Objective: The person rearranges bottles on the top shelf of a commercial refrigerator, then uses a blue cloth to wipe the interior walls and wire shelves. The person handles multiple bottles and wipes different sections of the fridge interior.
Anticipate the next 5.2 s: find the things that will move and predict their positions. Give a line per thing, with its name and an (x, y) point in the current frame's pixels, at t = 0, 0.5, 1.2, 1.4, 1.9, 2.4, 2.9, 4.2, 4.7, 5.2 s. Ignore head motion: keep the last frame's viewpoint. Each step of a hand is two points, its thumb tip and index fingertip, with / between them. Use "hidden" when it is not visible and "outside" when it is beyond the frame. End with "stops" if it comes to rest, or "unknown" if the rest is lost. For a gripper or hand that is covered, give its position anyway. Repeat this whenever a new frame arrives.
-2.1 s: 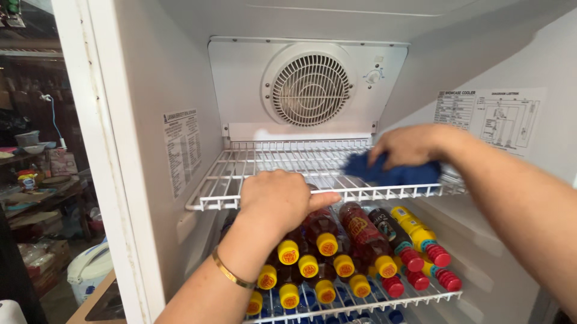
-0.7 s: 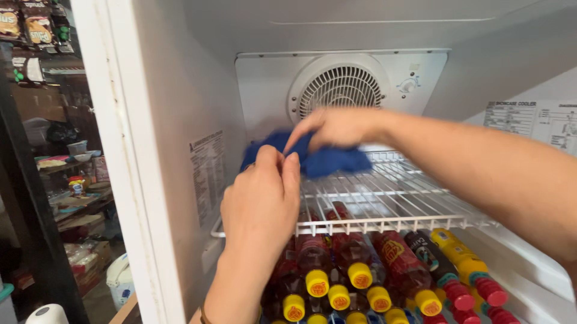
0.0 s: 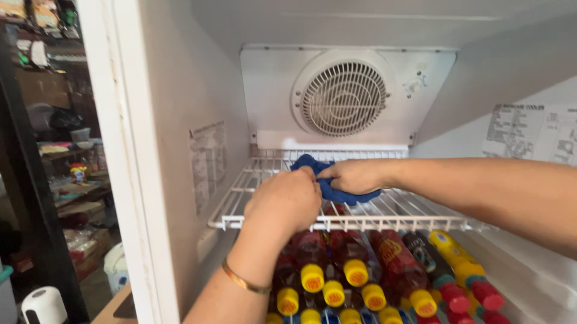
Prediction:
blue cloth: (332, 183) (366, 188) (375, 185) (375, 193) (382, 187) (381, 188) (451, 222) (417, 189) (448, 199) (402, 168)
small whitish plastic wrapper: hidden hidden hidden (395, 162) outside hidden hidden hidden hidden hidden
left hand: (313, 189)/(307, 189) (316, 208)/(310, 204) (315, 198)/(313, 188) (359, 197)/(375, 176) outside outside (457, 229)/(423, 201) (420, 193)/(408, 174) (441, 205)/(461, 185) (398, 175)/(405, 164)
right hand: (335, 187)/(319, 187) (364, 195)/(349, 188) (392, 197)/(377, 190) (390, 204)/(378, 197) (395, 196)/(386, 189) (395, 200)/(384, 191) (411, 207)/(396, 197) (485, 189)/(486, 190) (501, 178)/(501, 177) (502, 180)/(496, 183)

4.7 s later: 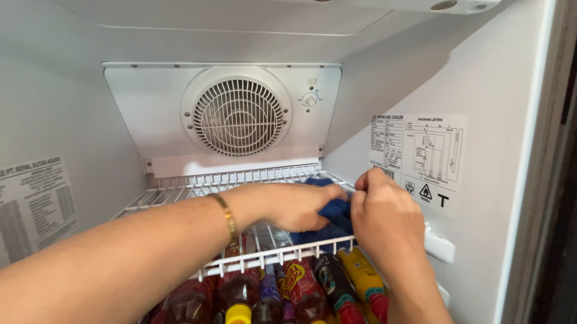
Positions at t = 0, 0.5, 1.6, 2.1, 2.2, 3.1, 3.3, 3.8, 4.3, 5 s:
blue cloth: (328, 216) (300, 185) (323, 189) (357, 222) (352, 206) (317, 187) (311, 180) (341, 219) (265, 247) outside
white wire shelf: (252, 216) (252, 216) (252, 216) (252, 216) (252, 216) (252, 216) (252, 216) (252, 216) (255, 226) (243, 187)
left hand: (320, 225)/(340, 199) (295, 193)/(304, 180) (336, 198)/(330, 204) (367, 207)/(366, 213) (342, 205)/(345, 201) (333, 185)/(322, 174) (321, 186)/(308, 177) (360, 234)/(336, 204) (230, 305)/(230, 255) outside
right hand: (363, 189)/(365, 188) (367, 191)/(364, 194) (400, 199)/(385, 200) (404, 200)/(390, 200) (402, 199)/(389, 198) (395, 197)/(388, 201) (396, 194)/(390, 199) (394, 196)/(394, 193) (322, 271)/(319, 253) (361, 310)/(380, 316)

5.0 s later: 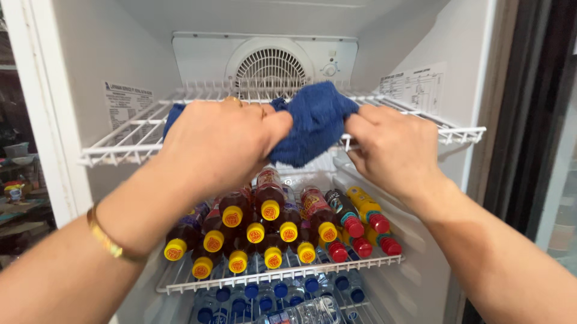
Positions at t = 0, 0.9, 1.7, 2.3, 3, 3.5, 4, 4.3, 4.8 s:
blue cloth: (307, 124) (312, 248) (313, 282) (302, 229) (271, 196) (170, 156) (189, 226) (239, 116) (248, 92)
white wire shelf: (279, 115) (281, 170) (280, 186) (274, 186) (270, 193) (292, 201) (293, 194) (290, 207) (270, 203)
left hand: (270, 143)/(265, 132) (279, 279)/(278, 274) (271, 314)/(287, 266) (269, 322)/(288, 287) outside/(292, 313) outside outside outside (286, 315)/(240, 213)
right hand: (349, 143)/(357, 136) (368, 256)/(373, 258) (314, 318)/(324, 274) (322, 270)/(296, 229) (290, 223)/(264, 195) (198, 174)/(169, 171) (236, 241)/(199, 228) (260, 148)/(236, 129) (254, 124)/(242, 99)

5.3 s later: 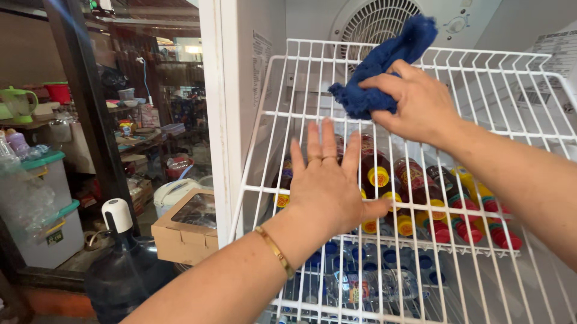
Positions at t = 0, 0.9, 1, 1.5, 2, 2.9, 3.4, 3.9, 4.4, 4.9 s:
blue cloth: (380, 70) (447, 54) (389, 39) (394, 56) (438, 72) (432, 62) (430, 69) (568, 138) (529, 161) (508, 103)
white wire shelf: (415, 171) (408, 174) (408, 174) (404, 171) (399, 170) (393, 171) (388, 172) (400, 174) (399, 171) (390, 169)
left hand: (387, 193)/(357, 128) (369, 144)/(348, 90) (370, 142)/(349, 90) (374, 141)/(350, 89) (374, 141)/(349, 90) (368, 143)/(345, 92) (371, 142)/(346, 93) (372, 142)/(351, 92) (369, 136)/(348, 89) (370, 136)/(349, 93)
right hand: (375, 109)/(367, 82) (456, 76)/(471, 51) (401, 59)/(406, 38) (416, 72)/(401, 58) (428, 77)/(439, 56) (426, 79)/(428, 57) (432, 80)/(425, 63) (572, 141)/outside (526, 182)/(522, 152) (498, 85)/(506, 74)

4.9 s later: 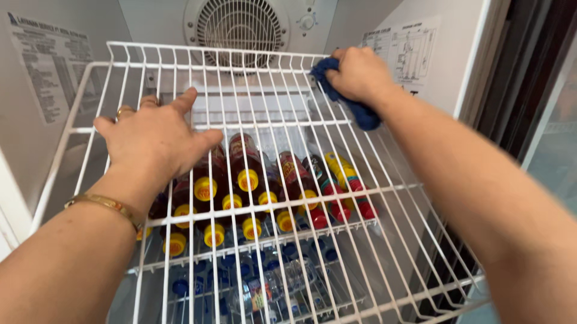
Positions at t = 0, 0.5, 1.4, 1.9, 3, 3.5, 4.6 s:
blue cloth: (341, 90) (335, 85) (352, 103) (337, 87) (284, 72) (296, 84) (313, 110)
white wire shelf: (248, 167) (246, 175) (245, 165) (237, 170) (240, 172) (238, 174) (243, 171)
right hand: (330, 75)/(335, 65) (331, 65)/(336, 57) (334, 81)/(344, 76) (330, 68)/(340, 53) (277, 65)/(286, 47) (277, 74)/(289, 50) (286, 99)/(300, 79)

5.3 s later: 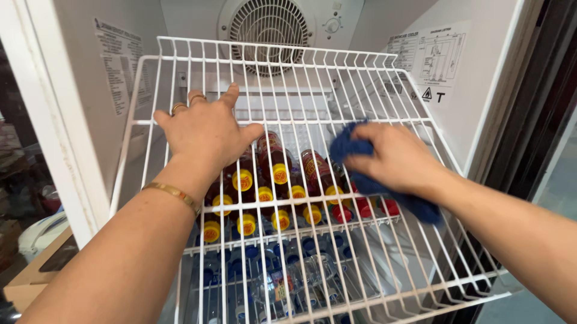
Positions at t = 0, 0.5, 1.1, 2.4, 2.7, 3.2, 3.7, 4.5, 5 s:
blue cloth: (365, 169) (357, 108) (380, 105) (398, 86) (437, 165) (356, 150) (364, 186) (345, 141) (356, 185)
white wire shelf: (293, 164) (283, 164) (280, 167) (279, 166) (281, 166) (280, 169) (281, 169) (282, 163) (285, 164)
right hand: (346, 160)/(352, 147) (344, 88)/(355, 77) (379, 85)/(391, 78) (398, 64)/(411, 59) (428, 142)/(446, 136) (340, 139)/(352, 122) (349, 171)/(350, 154) (339, 134)/(346, 119) (345, 205)/(350, 186)

